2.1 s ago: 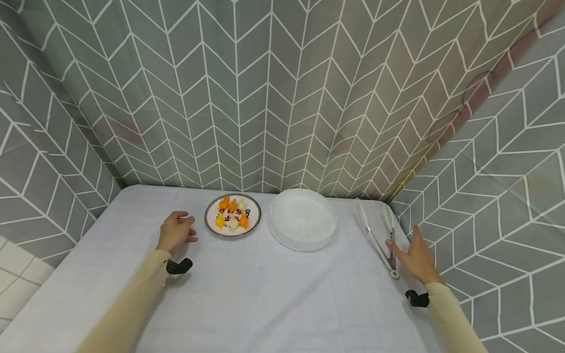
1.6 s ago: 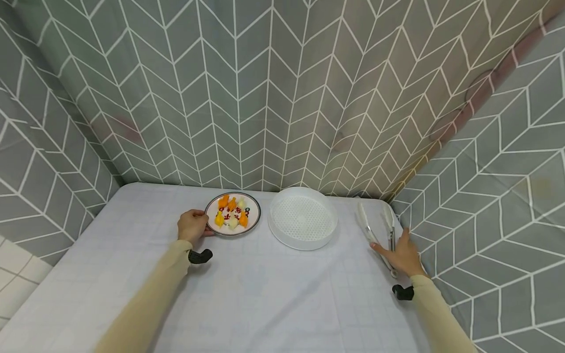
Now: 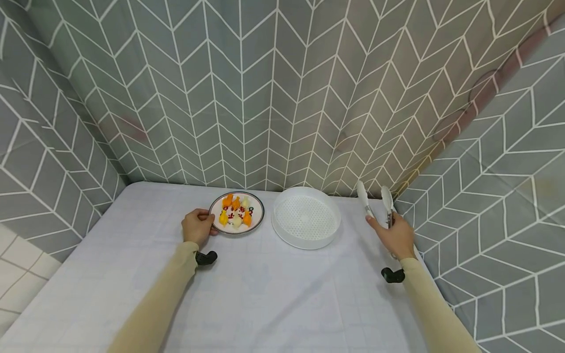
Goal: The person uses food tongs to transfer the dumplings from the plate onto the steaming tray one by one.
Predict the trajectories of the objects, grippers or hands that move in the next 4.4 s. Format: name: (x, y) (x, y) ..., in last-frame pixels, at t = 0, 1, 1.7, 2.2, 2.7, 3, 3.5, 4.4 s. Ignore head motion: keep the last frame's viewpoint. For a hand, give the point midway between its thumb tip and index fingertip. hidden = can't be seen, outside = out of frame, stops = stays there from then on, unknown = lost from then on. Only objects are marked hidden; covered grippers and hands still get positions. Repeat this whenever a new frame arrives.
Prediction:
metal food tongs with white tips: (380, 218) (284, 215) (267, 225) (266, 226) (266, 226) (270, 222) (296, 207) (310, 214)
orange dumpling: (247, 219) (247, 219) (247, 219) (247, 219) (249, 215) (251, 210) (276, 191) (293, 203)
right hand: (377, 219) (281, 222) (266, 238) (263, 240) (264, 240) (267, 235) (291, 216) (309, 223)

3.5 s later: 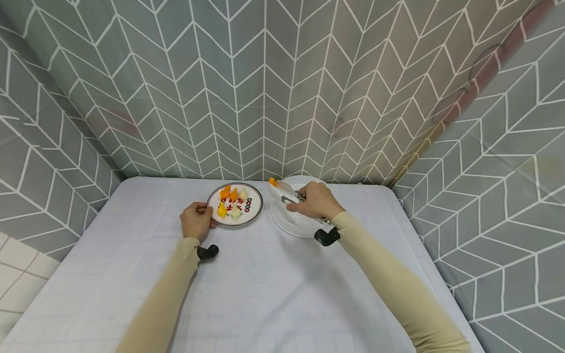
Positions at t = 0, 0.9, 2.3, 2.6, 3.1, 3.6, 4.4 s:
metal food tongs with white tips: (294, 198) (308, 204) (306, 200) (287, 196) (264, 208) (254, 217) (257, 219)
orange dumpling: (273, 182) (290, 194) (290, 198) stops
right hand: (289, 207) (308, 213) (306, 208) (288, 206) (262, 220) (255, 230) (253, 233)

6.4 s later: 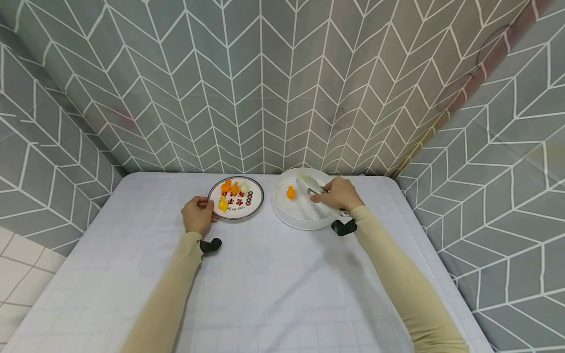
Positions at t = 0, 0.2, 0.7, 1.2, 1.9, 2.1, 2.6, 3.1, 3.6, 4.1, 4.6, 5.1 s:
metal food tongs with white tips: (319, 190) (321, 195) (318, 199) (317, 202) (317, 202) (318, 202) (319, 199) (307, 185) (275, 199) (247, 213) (242, 217) (242, 216)
pale white dumpling: (300, 179) (304, 183) (301, 188) (300, 191) stops
right hand: (316, 200) (319, 204) (316, 207) (315, 206) (316, 206) (316, 210) (319, 208) (305, 189) (269, 206) (244, 226) stops

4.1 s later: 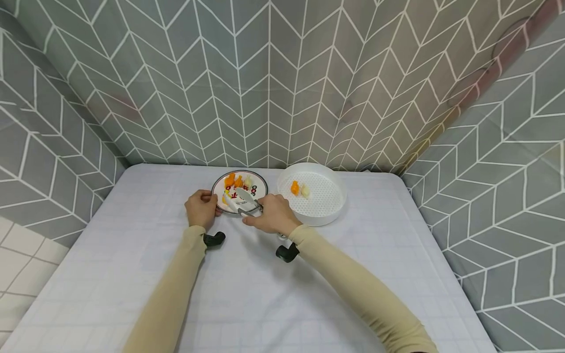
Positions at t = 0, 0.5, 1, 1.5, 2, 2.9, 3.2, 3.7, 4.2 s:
metal food tongs with white tips: (252, 208) (247, 212) (246, 211) (245, 209) (248, 208) (281, 194) (295, 189) (323, 186) (334, 189)
yellow dumpling: (226, 197) (226, 197) (226, 197) (226, 197) (229, 196) (261, 179) (276, 175) (305, 171) (317, 175)
right hand: (248, 220) (244, 224) (245, 223) (243, 222) (245, 221) (279, 207) (295, 201) (323, 197) (334, 200)

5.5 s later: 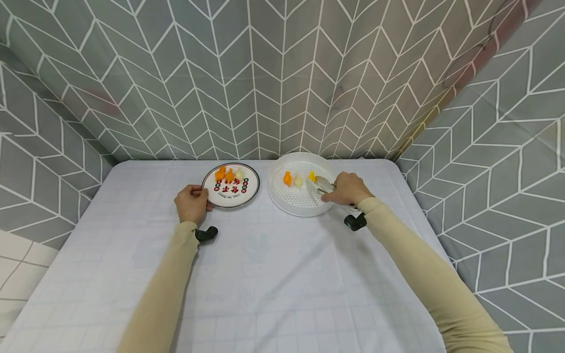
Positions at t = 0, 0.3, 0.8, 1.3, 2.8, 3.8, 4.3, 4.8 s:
metal food tongs with white tips: (328, 187) (328, 187) (331, 189) (333, 180) (256, 184) (253, 185) (253, 185) (256, 181)
right hand: (330, 197) (330, 198) (333, 198) (333, 190) (253, 195) (251, 196) (251, 191) (253, 187)

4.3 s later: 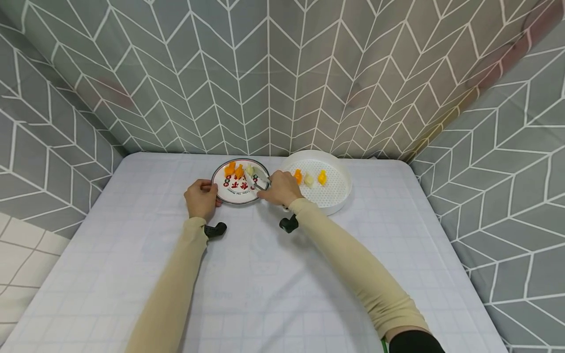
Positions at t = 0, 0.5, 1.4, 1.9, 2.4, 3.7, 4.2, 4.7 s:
metal food tongs with white tips: (264, 182) (268, 179) (301, 179) (314, 191) (321, 199) (322, 200) (320, 199) (309, 187)
pale white dumpling: (250, 170) (252, 164) (279, 163) (290, 176) (296, 185) (299, 193) stops
right hand: (262, 189) (265, 184) (297, 190) (310, 202) (319, 207) (323, 211) (320, 209) (304, 194)

